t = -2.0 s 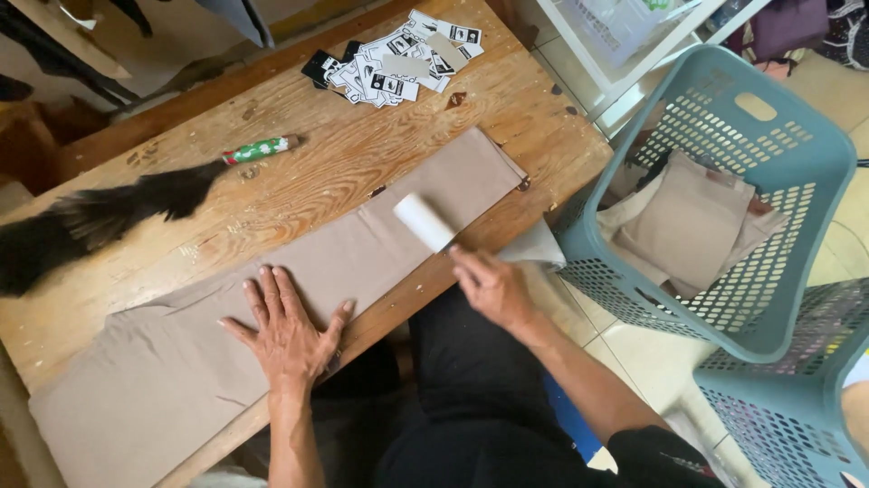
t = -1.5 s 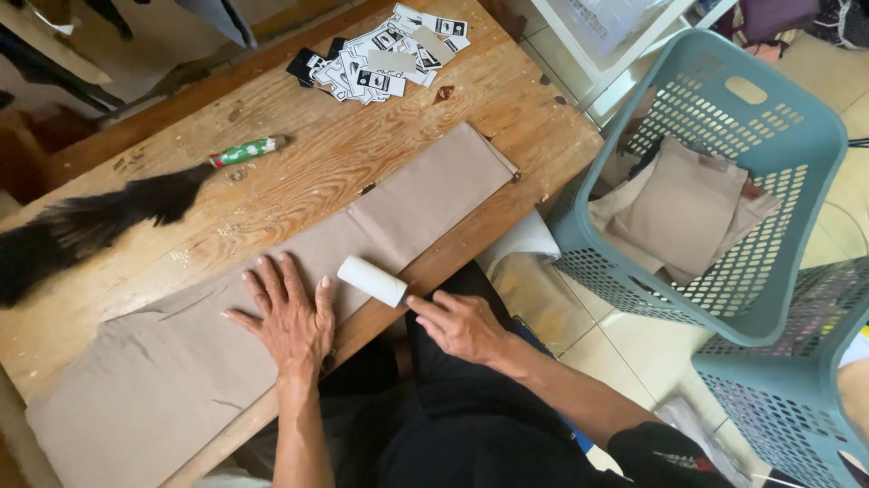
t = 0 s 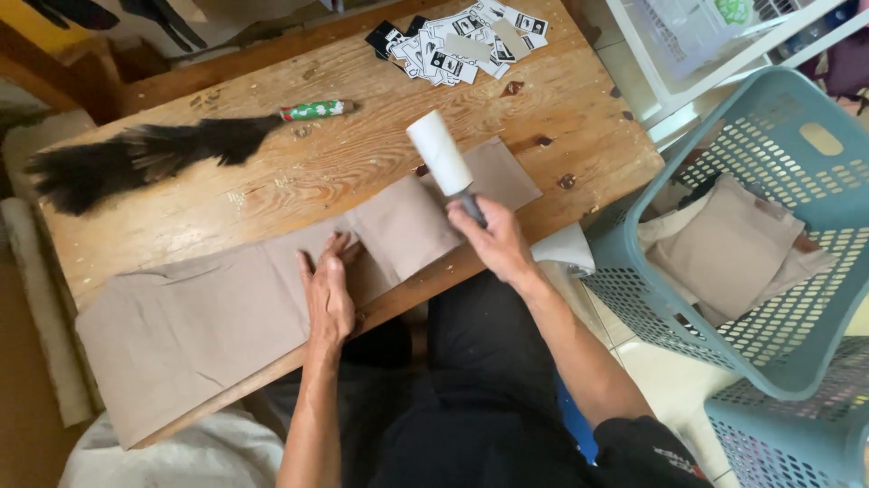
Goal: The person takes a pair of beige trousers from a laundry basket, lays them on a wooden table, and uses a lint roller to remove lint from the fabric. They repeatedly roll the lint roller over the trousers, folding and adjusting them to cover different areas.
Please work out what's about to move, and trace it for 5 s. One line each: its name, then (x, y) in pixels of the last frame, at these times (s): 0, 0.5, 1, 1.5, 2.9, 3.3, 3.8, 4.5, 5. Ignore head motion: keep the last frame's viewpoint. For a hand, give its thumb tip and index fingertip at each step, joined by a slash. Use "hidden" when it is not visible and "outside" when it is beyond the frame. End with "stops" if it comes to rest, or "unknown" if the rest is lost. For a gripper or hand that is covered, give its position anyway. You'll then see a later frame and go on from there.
beige trousers: (285, 296) (280, 299) (279, 290) (288, 290) (294, 282) (283, 283) (281, 286) (286, 280) (304, 268)
white lint roller with grey handle: (445, 163) (484, 142) (479, 144) (456, 176) (557, 182) (444, 251) (394, 235) (406, 192) (505, 133)
left hand: (338, 260)/(351, 233) (346, 248)/(307, 220) (304, 263)/(261, 228) (384, 263)/(340, 224) (386, 266)/(342, 225) (385, 266)/(342, 224) (386, 265)/(343, 225) (385, 267)/(345, 223) (449, 228)/(411, 184)
right hand: (454, 212)/(461, 219) (491, 180)/(504, 167) (480, 191)/(494, 173) (473, 216)/(468, 203) (550, 226)/(550, 213) (470, 284)/(466, 270) (433, 260)/(424, 252) (433, 222)/(444, 211) (513, 172)/(528, 154)

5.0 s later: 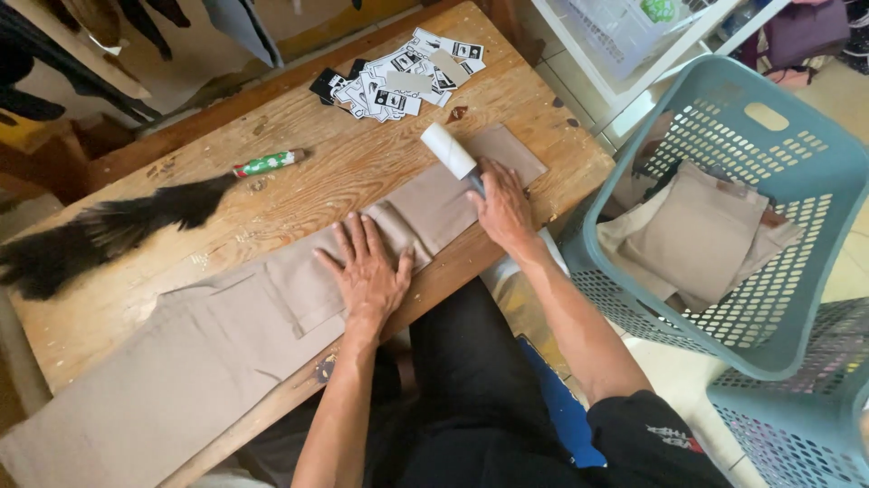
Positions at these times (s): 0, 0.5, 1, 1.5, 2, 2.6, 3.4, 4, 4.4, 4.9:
beige trousers: (269, 319) (281, 302) (293, 300) (285, 307) (297, 306) (292, 307) (289, 301) (291, 297) (310, 286) (350, 256)
white lint roller with grey handle: (455, 157) (451, 154) (453, 152) (433, 164) (421, 188) (471, 191) (370, 306) (469, 150) (507, 127) (472, 136)
left hand: (410, 257)/(368, 220) (447, 229)/(433, 219) (287, 311)/(273, 319) (237, 350)/(189, 331) (310, 313)/(268, 276) (313, 317)/(270, 276) (312, 319)/(269, 278) (315, 318)/(271, 277) (336, 303)/(292, 264) (373, 264)/(340, 232)
right hand: (469, 193)/(481, 174) (461, 191)/(475, 178) (463, 190)/(479, 165) (440, 211)/(452, 194) (437, 227)/(433, 215) (477, 232)/(476, 220) (408, 332)/(402, 321) (475, 194)/(487, 187) (510, 162)/(518, 158) (480, 179)/(489, 170)

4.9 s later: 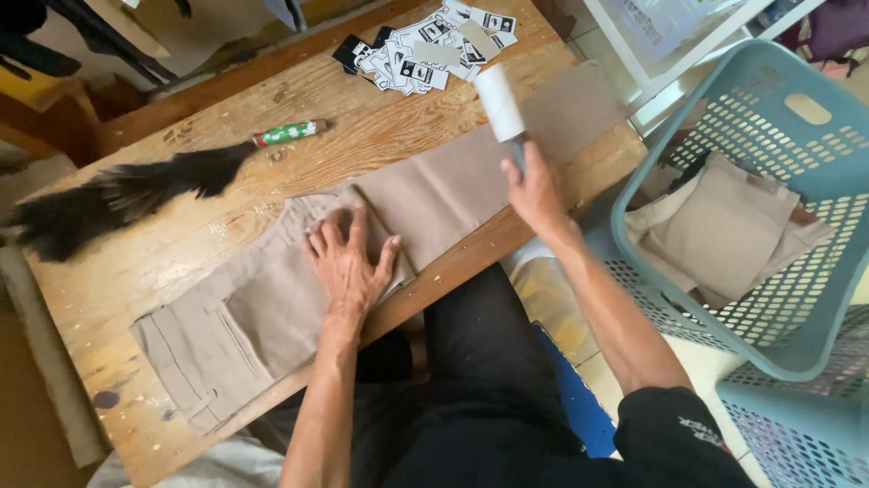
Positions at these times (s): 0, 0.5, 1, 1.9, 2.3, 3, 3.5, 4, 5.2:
beige trousers: (373, 233) (368, 238) (357, 254) (355, 253) (350, 253) (351, 253) (351, 250) (345, 252) (361, 247)
white lint roller with grey handle: (504, 114) (470, 143) (354, 219) (426, 165) (373, 228) (484, 195) (473, 219) (404, 264) (419, 180)
left hand: (398, 242)/(365, 208) (331, 265)/(322, 254) (278, 302)/(280, 272) stops
right hand: (509, 160)/(519, 151) (479, 182)/(490, 166) (383, 258)/(377, 245) (427, 207)/(426, 193) (405, 269)/(396, 254) (483, 238)/(484, 225) (481, 263)/(479, 251) (432, 298)/(427, 286) (439, 225)/(434, 210)

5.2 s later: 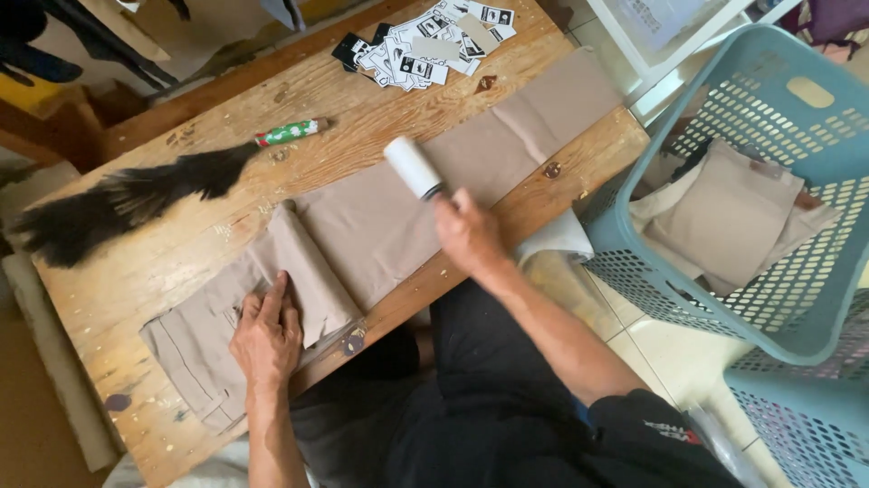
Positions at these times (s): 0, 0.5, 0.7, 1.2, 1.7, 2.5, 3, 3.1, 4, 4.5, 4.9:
beige trousers: (364, 244) (369, 245) (394, 217) (402, 206) (389, 216) (379, 218) (379, 218) (378, 213) (383, 225) (371, 223) (355, 234)
white lint roller with grey handle: (420, 175) (406, 163) (444, 142) (461, 126) (396, 173) (402, 201) (382, 275) (413, 245) (413, 201) stops
left hand: (286, 301)/(284, 275) (292, 298)/(290, 270) (329, 269)/(327, 243) (402, 265)/(377, 249) (284, 255)/(270, 242) (272, 251)/(263, 242) (275, 251)/(264, 243) (275, 252)/(264, 244) (341, 303)/(293, 284) (163, 226)/(140, 200) (242, 324)/(111, 339)
right hand: (442, 219)/(436, 205) (422, 208)/(430, 191) (455, 182)/(465, 169) (467, 169)/(481, 155) (420, 212)/(419, 194) (425, 241)/(421, 231) (417, 294)/(418, 285) (439, 281)/(439, 271) (434, 237)/(433, 226) stops

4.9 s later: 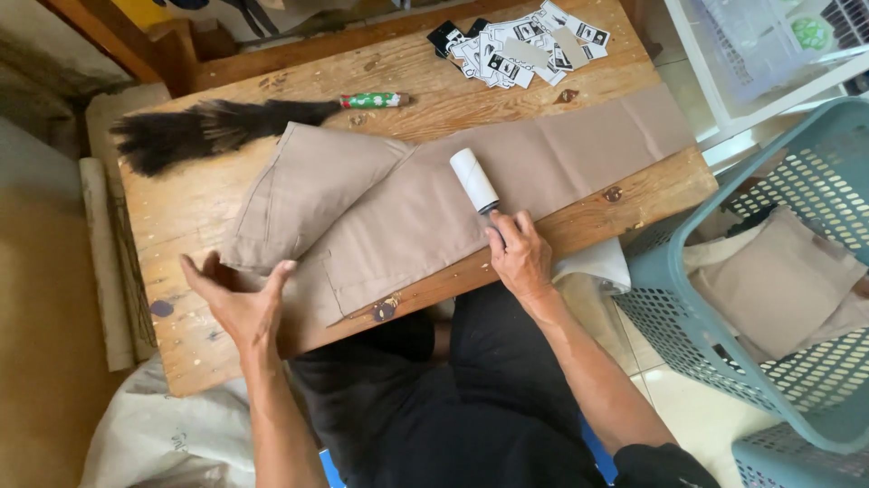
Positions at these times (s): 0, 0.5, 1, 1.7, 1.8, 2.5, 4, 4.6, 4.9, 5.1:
beige trousers: (414, 206) (401, 207) (399, 207) (383, 205) (387, 205) (379, 206) (382, 208) (388, 206) stops
white lint roller with grey handle: (479, 188) (476, 186) (471, 186) (412, 205) (345, 258) (313, 289) (364, 300) (433, 249) (472, 210) (396, 256)
left hand: (293, 262)/(180, 242) (286, 230)/(233, 191) (296, 228)/(274, 210) (271, 221)/(249, 222) (274, 219)/(252, 218) (278, 224)/(263, 212) (326, 312)/(247, 285) (336, 310)/(294, 286) (331, 315)/(297, 292) (332, 314)/(297, 292)
right hand: (488, 229)/(490, 216) (486, 228)/(489, 215) (479, 228)/(481, 215) (421, 250)/(422, 241) (379, 290)/(375, 281) (358, 299)/(350, 293) (392, 333)/(392, 320) (452, 294)/(453, 284) (484, 249)/(485, 240) (431, 287)/(428, 278)

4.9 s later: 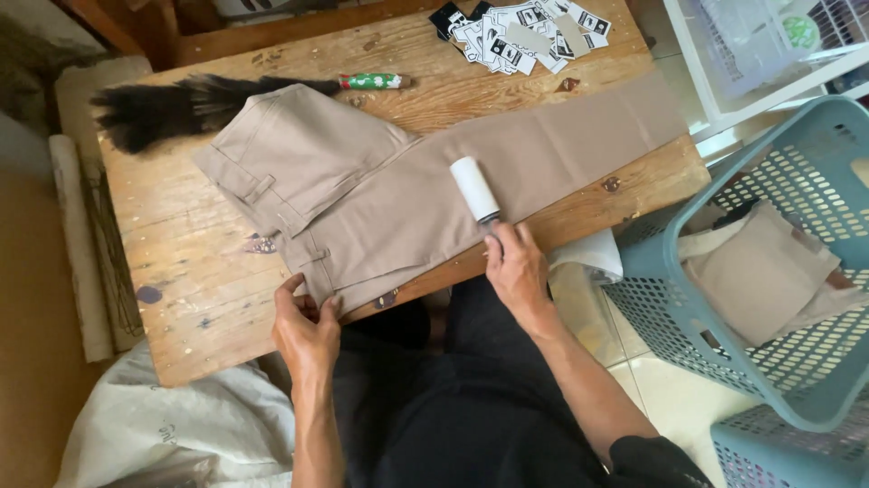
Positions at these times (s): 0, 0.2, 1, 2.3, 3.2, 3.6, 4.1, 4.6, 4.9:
beige trousers: (401, 192) (400, 192) (423, 188) (412, 216) (431, 223) (427, 220) (430, 220) (439, 208) (439, 215)
white lint roller with grey handle: (479, 198) (401, 243) (531, 161) (520, 151) (515, 96) (495, 82) (449, 44) (453, 32) (453, 32)
left hand: (333, 302)/(298, 278) (335, 301)/(299, 277) (337, 297)/(295, 279) (280, 127)/(252, 111) (354, 309)/(335, 313) (359, 303)/(336, 307) (360, 299)/(342, 302) (372, 286)/(363, 300) (372, 289)/(364, 301)
right hand: (490, 237)/(492, 228) (436, 275)/(434, 266) (523, 208)/(525, 202) (528, 188)/(539, 180) (539, 81)/(543, 70) (516, 39)/(507, 29) (457, 0)/outside (452, 159)/(470, 121) (379, 177)/(399, 152)

